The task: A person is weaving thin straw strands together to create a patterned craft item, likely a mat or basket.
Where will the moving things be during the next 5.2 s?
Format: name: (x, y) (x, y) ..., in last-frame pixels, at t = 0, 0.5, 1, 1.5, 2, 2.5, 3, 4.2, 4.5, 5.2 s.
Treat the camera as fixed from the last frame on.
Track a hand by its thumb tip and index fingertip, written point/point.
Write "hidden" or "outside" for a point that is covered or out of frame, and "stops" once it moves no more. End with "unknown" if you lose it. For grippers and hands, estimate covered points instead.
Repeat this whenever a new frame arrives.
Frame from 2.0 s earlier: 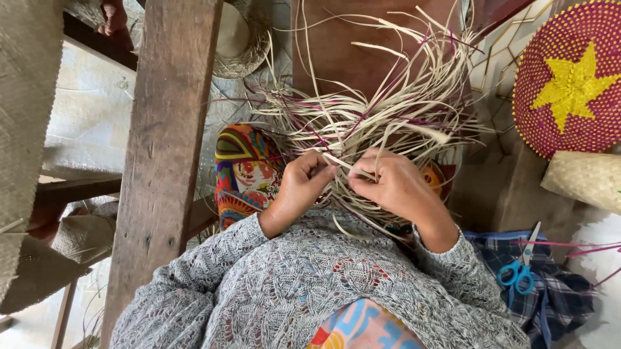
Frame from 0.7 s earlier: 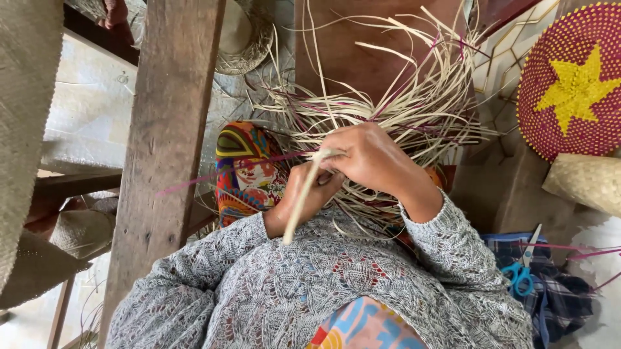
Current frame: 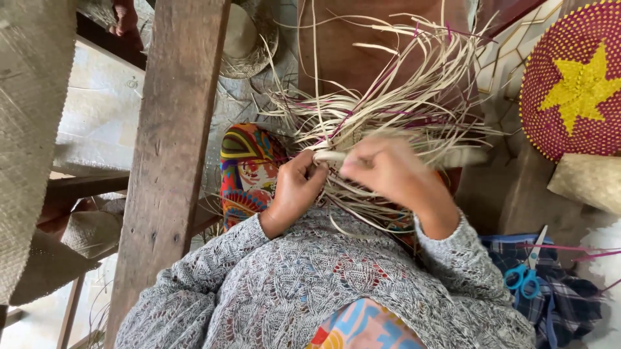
left hand: (321, 162)/(325, 166) (325, 166)/(327, 172) (325, 165)/(331, 158) (325, 151)/(318, 170) (325, 150)/(315, 146) (301, 142)/(292, 138) (313, 153)/(301, 169) (312, 161)/(316, 153) (320, 155)/(321, 151) (317, 139)/(314, 137)
right hand: (345, 169)/(352, 172) (338, 178)/(351, 184) (404, 128)/(423, 105) (328, 208)/(339, 193) (343, 186)/(349, 171) (345, 189)/(346, 189) (354, 162)/(345, 147) (328, 178)/(338, 187) (323, 179)/(337, 187) (322, 171)/(333, 179)

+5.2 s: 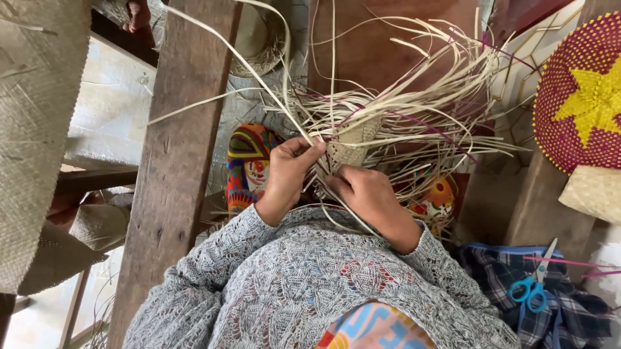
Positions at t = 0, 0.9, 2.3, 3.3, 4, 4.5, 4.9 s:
left hand: (326, 145)/(322, 142) (322, 146)/(318, 145) (328, 150)/(313, 133) (317, 146)/(312, 143) (276, 143)/(274, 141) (326, 160)/(327, 160) (328, 172)/(330, 172)
right hand: (330, 176)/(340, 185) (341, 174)/(347, 179) (324, 146)/(331, 151) (324, 139)/(330, 137) (335, 137)/(339, 142) (329, 139)/(315, 125) (321, 150)/(301, 125)

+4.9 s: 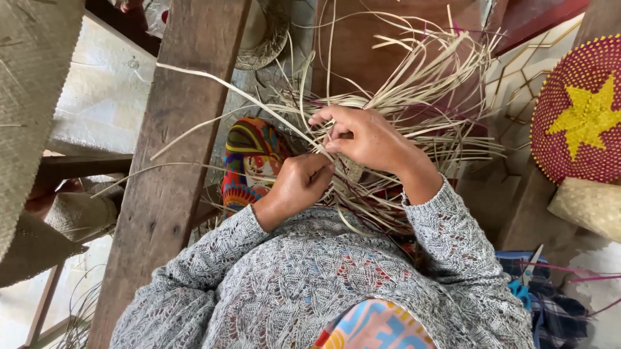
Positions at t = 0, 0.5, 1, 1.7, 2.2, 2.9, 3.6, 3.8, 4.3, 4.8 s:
right hand: (330, 147)/(312, 122) (329, 153)/(330, 158) (344, 191)/(356, 193) (349, 175)/(355, 180) (340, 170)/(346, 166) (350, 192)/(351, 191) (338, 174)/(346, 181) (344, 172)/(353, 165) (338, 178)/(345, 183) (344, 171)/(347, 177)

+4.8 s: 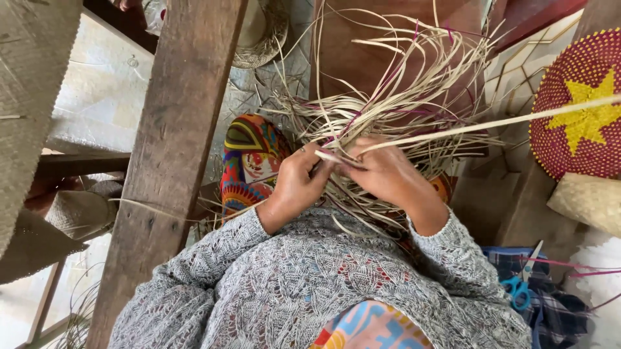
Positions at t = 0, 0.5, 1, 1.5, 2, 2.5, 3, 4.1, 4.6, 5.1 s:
left hand: (330, 155)/(336, 158) (328, 158)/(324, 170) (333, 152)/(333, 164) (331, 152)/(327, 161) (324, 140)/(321, 151) (310, 137)/(321, 157) (320, 144)/(320, 151) (333, 141)/(315, 102) (343, 210)/(331, 207) (319, 138)/(309, 143)
right hand: (343, 166)/(347, 173) (332, 152)/(333, 151) (339, 159)/(345, 163) (465, 75)/(502, 28) (339, 178)/(345, 173) (336, 177)/(341, 180) (334, 177)/(340, 175) (295, 176)/(299, 183) (349, 127)/(343, 124) (330, 134)/(328, 133)

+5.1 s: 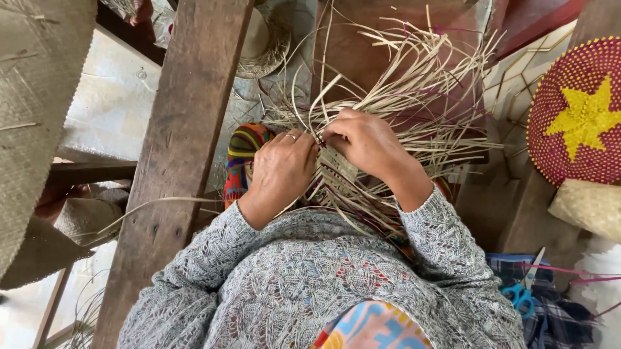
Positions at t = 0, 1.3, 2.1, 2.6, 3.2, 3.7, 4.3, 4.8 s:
left hand: (318, 145)/(308, 150) (326, 177)/(328, 175) (326, 175)/(331, 178) (329, 179)/(331, 179) (329, 181)/(328, 186) (328, 170)/(333, 175) (321, 165)/(323, 174) (326, 170)/(313, 186)
right hand: (328, 142)/(327, 141) (334, 156)/(327, 153) (345, 181)/(345, 178) (332, 162)/(332, 172) (329, 162)/(330, 159) (338, 175)/(340, 174) (332, 171)/(335, 177) (326, 161)/(326, 161)

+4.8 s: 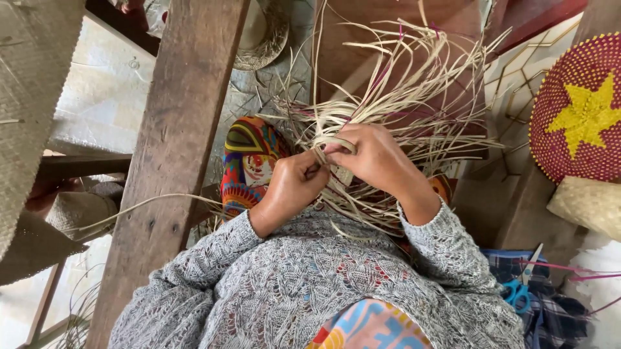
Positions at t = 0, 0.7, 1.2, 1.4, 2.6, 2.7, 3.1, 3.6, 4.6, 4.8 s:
partly woven straw piece with loose cream and purple strands: (351, 147) (348, 142) (348, 142) (349, 145) (341, 148) (344, 148) (338, 151) (344, 145) (349, 140) (362, 135)
left hand: (328, 165)/(314, 181) (316, 159)/(312, 172) (315, 159)/(319, 172) (324, 161)/(324, 176) (314, 153)/(305, 169) (312, 152)/(304, 169) (309, 153)/(301, 167) (318, 146)/(309, 162) (252, 86)/(259, 84) (209, 69)/(234, 81)
right hand: (328, 156)/(329, 156) (340, 179)/(341, 177) (334, 171)/(335, 175) (326, 155)/(322, 156) (328, 151)/(337, 152) (334, 163)/(336, 165) (393, 121)/(393, 117) unknown

